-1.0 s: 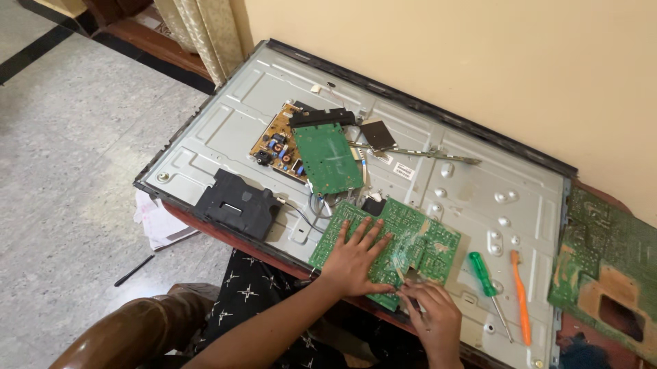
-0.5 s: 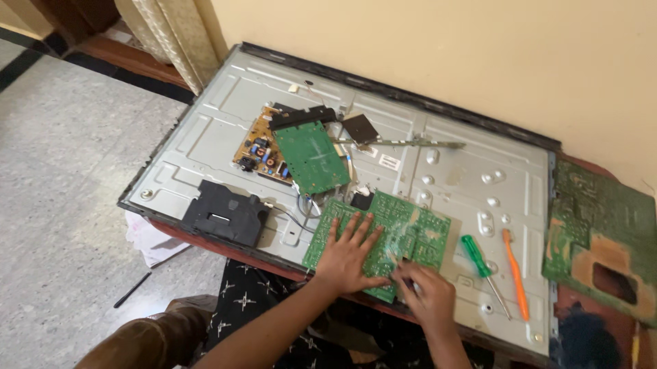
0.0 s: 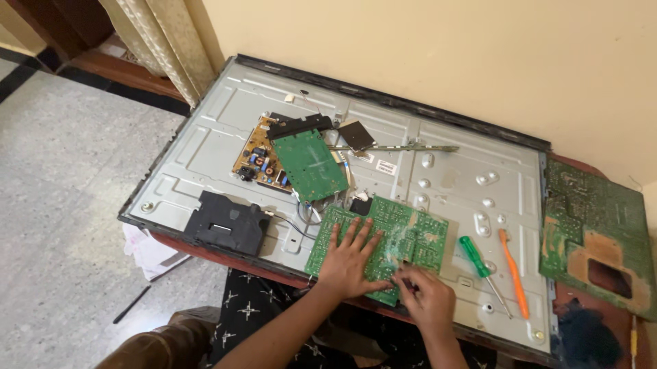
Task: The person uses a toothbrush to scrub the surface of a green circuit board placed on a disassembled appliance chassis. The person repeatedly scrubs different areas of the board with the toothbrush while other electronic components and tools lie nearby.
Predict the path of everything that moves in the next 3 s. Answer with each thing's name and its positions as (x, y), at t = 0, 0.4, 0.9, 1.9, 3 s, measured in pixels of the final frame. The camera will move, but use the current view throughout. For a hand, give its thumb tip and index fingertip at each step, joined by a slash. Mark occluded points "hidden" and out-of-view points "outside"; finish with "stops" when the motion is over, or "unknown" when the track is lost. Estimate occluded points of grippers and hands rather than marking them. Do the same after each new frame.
orange toothbrush: (514, 274) (514, 274) (514, 274) (514, 274) (435, 294)
small flat metal scraper: (402, 274) (407, 275) (403, 268) (428, 266) hidden
left hand: (391, 286)/(378, 230) (392, 285)/(378, 228) (388, 286)/(378, 229) (393, 289)/(379, 231) (409, 293)/(383, 217)
right hand: (395, 278)/(398, 273) (393, 276)/(397, 273) (401, 278)/(402, 275) (419, 266)/(421, 262) (437, 306)/(434, 288)

